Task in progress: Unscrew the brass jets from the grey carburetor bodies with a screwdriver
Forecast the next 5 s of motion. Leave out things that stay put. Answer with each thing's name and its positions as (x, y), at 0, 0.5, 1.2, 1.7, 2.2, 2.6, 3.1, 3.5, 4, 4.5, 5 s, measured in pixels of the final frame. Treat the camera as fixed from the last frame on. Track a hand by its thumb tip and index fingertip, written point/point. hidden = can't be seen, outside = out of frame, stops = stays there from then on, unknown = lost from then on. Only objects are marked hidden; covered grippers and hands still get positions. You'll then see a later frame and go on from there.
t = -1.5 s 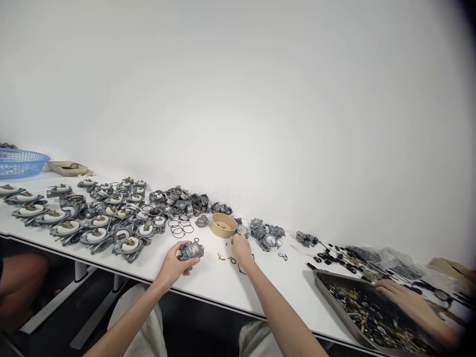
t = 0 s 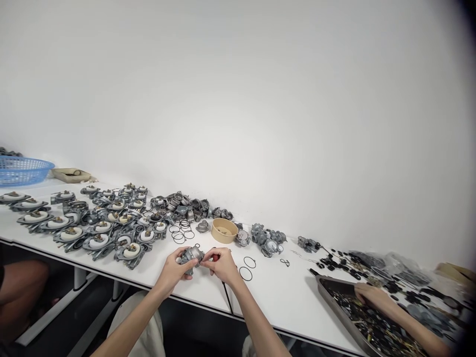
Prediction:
grey carburetor body: (191, 258) (191, 259) (191, 259) (191, 260) (191, 260) (192, 260) (195, 264) (196, 268) stops
red-handled screwdriver: (222, 278) (225, 277) (211, 262) (209, 263) (208, 267) (230, 262) (239, 267) (236, 281) stops
left hand: (198, 257)/(193, 249) (198, 256)/(194, 250) (196, 253)/(193, 251) (197, 253)/(194, 252) (197, 253)/(195, 253) (198, 255)/(194, 251) (201, 264)/(196, 253) (203, 274)/(201, 257) (204, 275)/(203, 258) stops
right hand: (199, 262)/(202, 263) (203, 264)/(201, 267) (208, 264)/(198, 269) (211, 266)/(204, 274) (209, 268)/(204, 278) (226, 258)/(218, 256) (253, 256)/(248, 259) (247, 260)/(242, 275) (242, 261)/(239, 276) stops

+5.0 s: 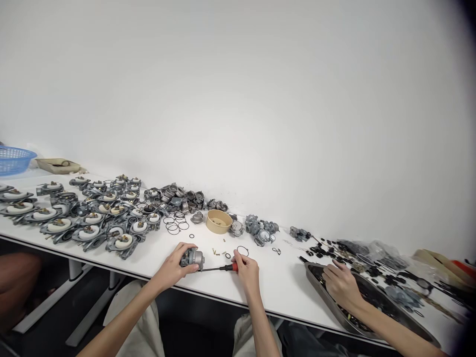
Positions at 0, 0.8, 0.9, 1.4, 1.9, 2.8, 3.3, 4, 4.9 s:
red-handled screwdriver: (227, 267) (226, 267) (226, 265) (227, 265) (227, 268) (226, 256) (228, 257) (229, 261) (227, 262)
left hand: (197, 264)/(198, 249) (195, 263)/(196, 248) (195, 263)/(195, 248) (192, 271)/(196, 249) (190, 272)/(195, 250) (194, 259)/(191, 241) (196, 259)/(196, 248) (197, 262)/(199, 253) (197, 262)/(197, 257)
right hand: (235, 250)/(232, 263) (235, 257)/(233, 260) (234, 259)/(232, 260) (234, 259)/(234, 262) (234, 257)/(233, 263) (236, 251)/(236, 253) (240, 253)/(238, 255) (239, 254)/(237, 260) (235, 258)/(234, 260)

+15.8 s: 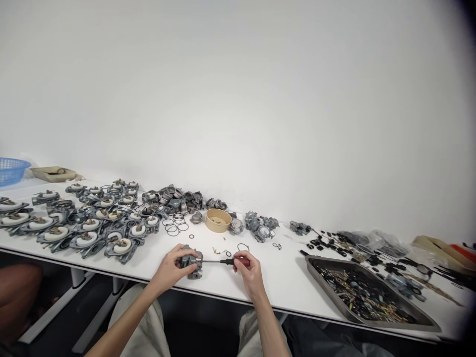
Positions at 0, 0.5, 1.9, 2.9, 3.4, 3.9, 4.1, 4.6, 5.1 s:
metal tray of small parts: (364, 294) (364, 294) (364, 294) (364, 294) (364, 294) (366, 294) (365, 295) (294, 271) (275, 267)
thin brass jet: hidden hidden hidden (219, 244) (315, 268) (337, 297) (335, 294) (269, 277) hidden
right hand: (235, 260)/(235, 257) (237, 258)/(237, 256) (199, 260)/(195, 256) (222, 246)/(217, 245) (310, 269)/(312, 269) (347, 304)/(337, 298) (340, 305)/(330, 297) (267, 288)/(262, 279) (235, 281)/(231, 267)

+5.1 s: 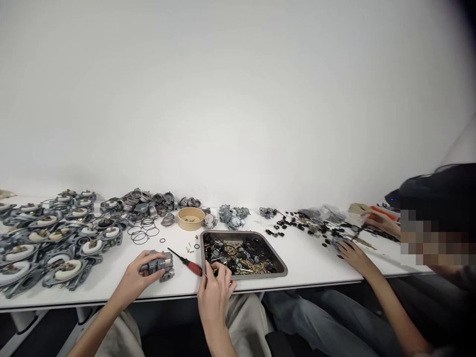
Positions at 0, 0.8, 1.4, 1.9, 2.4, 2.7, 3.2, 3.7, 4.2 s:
metal tray of small parts: (242, 255) (240, 254) (240, 254) (244, 255) (258, 252) (271, 251) (298, 250) (291, 256) (291, 256)
right hand: (207, 277)/(203, 264) (264, 270)/(261, 269) (218, 262)/(212, 262) (201, 263)/(198, 260) (223, 259)/(219, 259) (235, 256)/(231, 258) (265, 255)/(260, 256) (180, 259)/(180, 259) (177, 265)/(174, 267)

